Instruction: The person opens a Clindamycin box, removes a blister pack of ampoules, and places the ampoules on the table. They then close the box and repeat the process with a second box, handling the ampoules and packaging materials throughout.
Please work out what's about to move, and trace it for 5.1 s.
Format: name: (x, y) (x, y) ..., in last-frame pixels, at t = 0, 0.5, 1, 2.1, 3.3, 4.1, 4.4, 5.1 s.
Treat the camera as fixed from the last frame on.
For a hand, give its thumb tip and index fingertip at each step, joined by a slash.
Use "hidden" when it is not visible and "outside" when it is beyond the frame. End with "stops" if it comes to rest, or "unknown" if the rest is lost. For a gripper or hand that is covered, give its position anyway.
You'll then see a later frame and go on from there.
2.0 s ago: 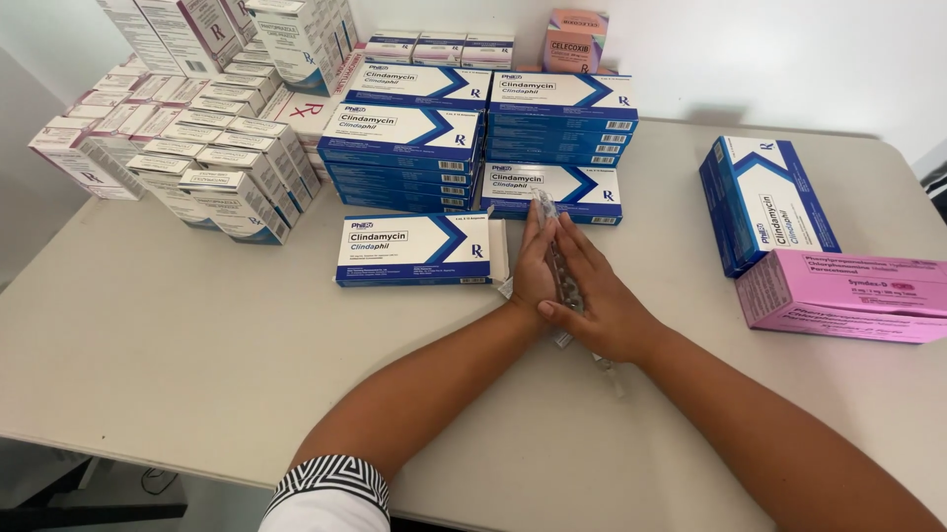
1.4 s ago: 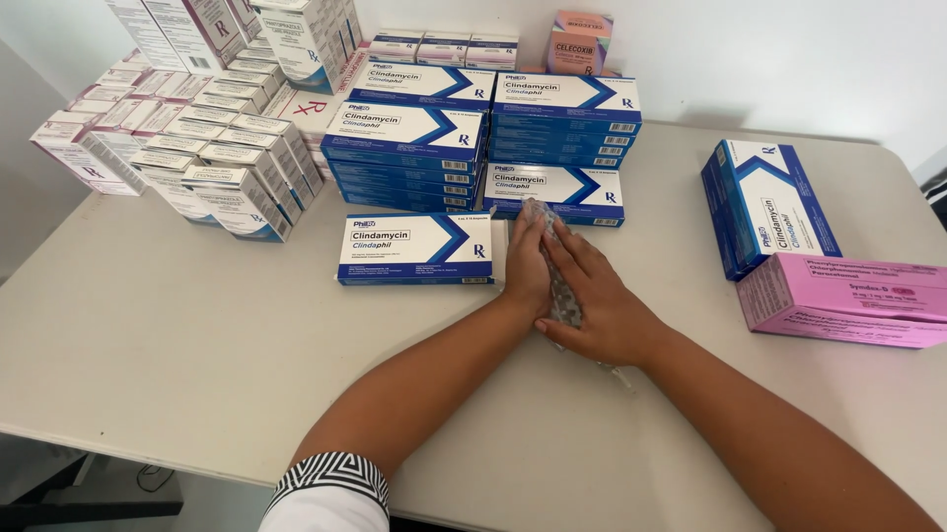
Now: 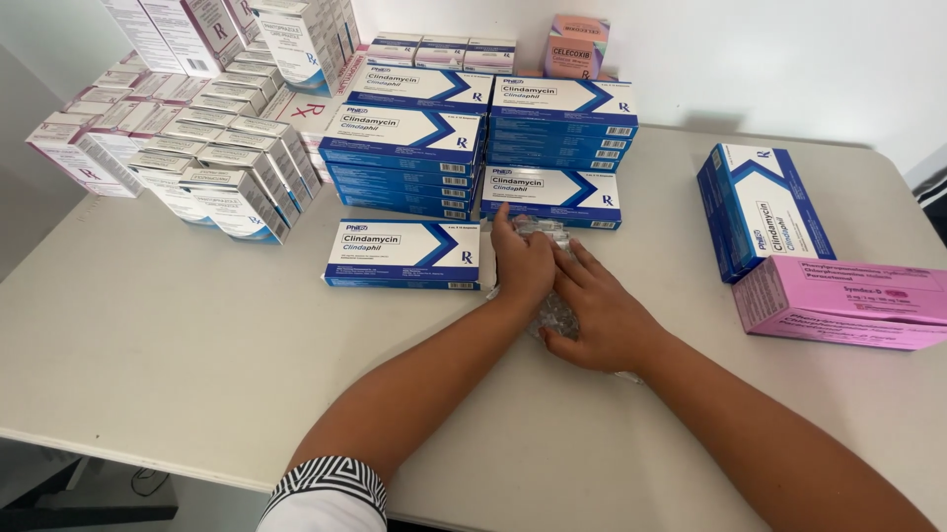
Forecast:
clear plastic ampoule tray: (559, 288) (564, 284) (567, 267) (609, 250) (638, 228) stops
folded paper leaflet: hidden (542, 331) (542, 331) (542, 331) (542, 331) (542, 331) (542, 331) (519, 312)
left hand: (539, 234)/(506, 205) (525, 217)/(513, 203) (520, 213)/(515, 200) (558, 228)/(552, 210) (558, 233)/(556, 226) (557, 244)/(560, 237) (551, 247)/(558, 240) (632, 393)/(634, 265)
right hand: (545, 339)/(537, 265) (557, 326)/(547, 255) (576, 306)/(559, 242) (660, 250)/(611, 216) (690, 224)/(644, 192) stops

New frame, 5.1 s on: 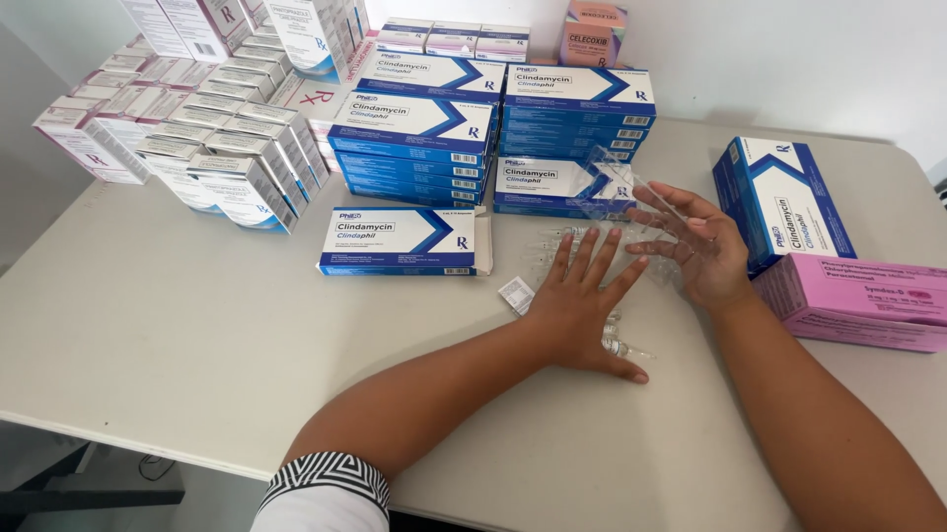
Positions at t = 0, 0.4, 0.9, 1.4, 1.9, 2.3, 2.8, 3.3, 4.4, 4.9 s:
clear plastic ampoule tray: (648, 217) (646, 219) (648, 219) (646, 220) (647, 217) (649, 219) (616, 228) (550, 167) (635, 261) (631, 217)
folded paper leaflet: (525, 303) (531, 314) (545, 329) (544, 330) (541, 331) (525, 316) stops
labelled glass ampoule: (618, 347) hidden hidden hidden (588, 334) (588, 338) (588, 343) (588, 343) (604, 258) (553, 226)
left hand: (638, 385)/(641, 257) (617, 365)/(617, 244) (617, 343)/(613, 231) (610, 323)/(593, 230) (614, 328)/(592, 233) (635, 373)/(619, 241) (598, 208)/(566, 166) (496, 149)/(499, 141) (605, 210)/(641, 227) (567, 198)/(593, 186)
right hand: (697, 221)/(653, 184) (692, 223)/(649, 187) (698, 222)/(658, 185) (694, 224)/(654, 189) (697, 217)/(657, 184) (697, 218)/(657, 186) (714, 221)/(642, 203) (617, 351)/(628, 324) (628, 232)/(627, 221) (579, 298)/(590, 288)

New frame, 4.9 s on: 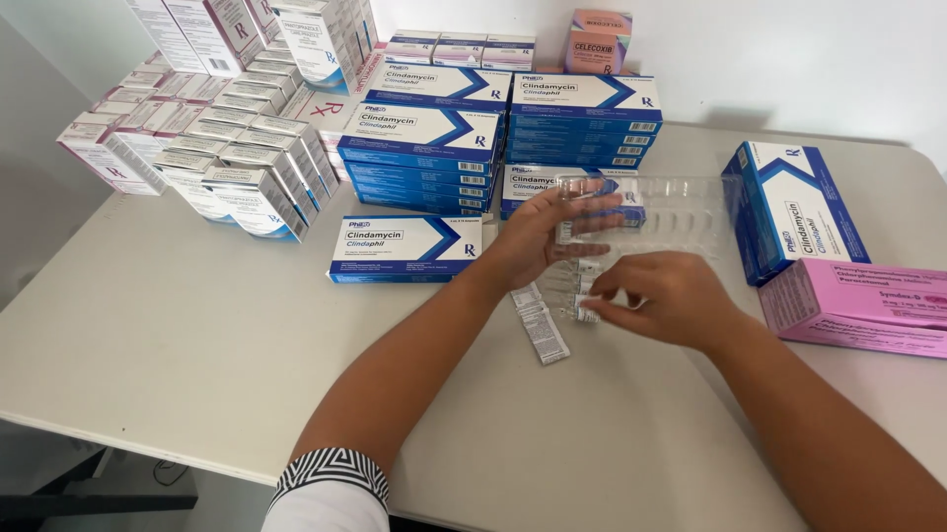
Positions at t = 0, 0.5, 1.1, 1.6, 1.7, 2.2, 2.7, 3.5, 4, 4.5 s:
clear plastic ampoule tray: (644, 217) (626, 200) (625, 202) (606, 193) (607, 192) (615, 201) (610, 208) (600, 193) (620, 203) (613, 204)
labelled glass ampoule: (565, 228) (554, 223) (546, 220) (539, 217) (538, 216) (542, 221) (539, 221) (535, 220) hidden hidden
labelled glass ampoule: (584, 313) (592, 309) (579, 226) (554, 216) (554, 214) (555, 221) (560, 233) (548, 217) (561, 230) (558, 230)
labelled glass ampoule: (588, 300) (588, 300) (588, 300) (597, 296) (597, 295) (588, 245) (578, 228) (562, 214) (577, 227) (571, 227)
labelled glass ampoule: (595, 285) (595, 285) (595, 285) (595, 285) (595, 285) (595, 285) (595, 285) (606, 283) (596, 220) (588, 225)
left hand: (579, 199)/(605, 186) (561, 188)/(587, 176) (583, 195)/(600, 183) (563, 185)/(573, 175) (562, 184)/(573, 175) (556, 188)/(576, 180) (572, 206)/(581, 186) (565, 192)/(569, 179) (587, 203)/(581, 184) (587, 200)/(578, 186)
right hand: (592, 299)/(603, 289) (592, 324)/(595, 308) (589, 224)/(597, 222) (580, 307)/(590, 289) (584, 312)/(592, 293) (594, 243)/(593, 237) (584, 229)/(590, 220) (598, 297)/(605, 283) (605, 222)/(608, 215) (590, 236)/(604, 226)

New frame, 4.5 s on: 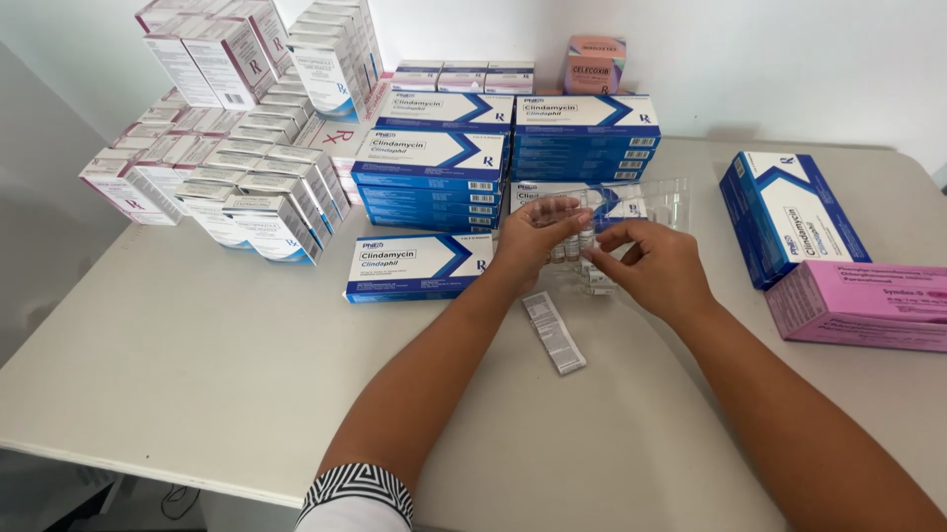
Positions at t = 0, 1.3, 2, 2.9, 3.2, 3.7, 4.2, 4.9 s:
clear plastic ampoule tray: (610, 222) (587, 211) (596, 218) (606, 217) (605, 218) (572, 191) (573, 197) (600, 214)
labelled glass ampoule: (558, 248) (558, 232) (561, 243) (562, 243) (562, 244) (542, 222) (541, 226) (556, 239)
labelled glass ampoule: (571, 245) (572, 227) (577, 238) (577, 239) (579, 240) (556, 216) (554, 222) (572, 236)
labelled glass ampoule: (587, 242) (587, 225) (592, 235) (591, 234) (593, 235) (569, 212) (568, 218) (587, 235)
labelled glass ampoule: (599, 284) (605, 227) (604, 230) (607, 229) (607, 230) (583, 206) (581, 211) (602, 232)
labelled glass ampoule: (595, 277) (595, 277) (595, 277) (595, 277) (595, 277) (596, 276) (585, 271) (615, 226)
left hand: (584, 218)/(574, 206) (571, 206)/(560, 198) (580, 218)/(567, 204) (582, 217)/(566, 201) (582, 218)/(569, 203) (554, 195)/(540, 185) (554, 197)/(541, 187) (574, 215)/(561, 202)
right hand: (590, 253)/(602, 242) (608, 250)/(611, 238) (601, 241)/(633, 212) (597, 253)/(691, 168) (596, 256)/(689, 172) (592, 280)/(612, 265) (597, 290)/(597, 272) (617, 227)/(686, 169)

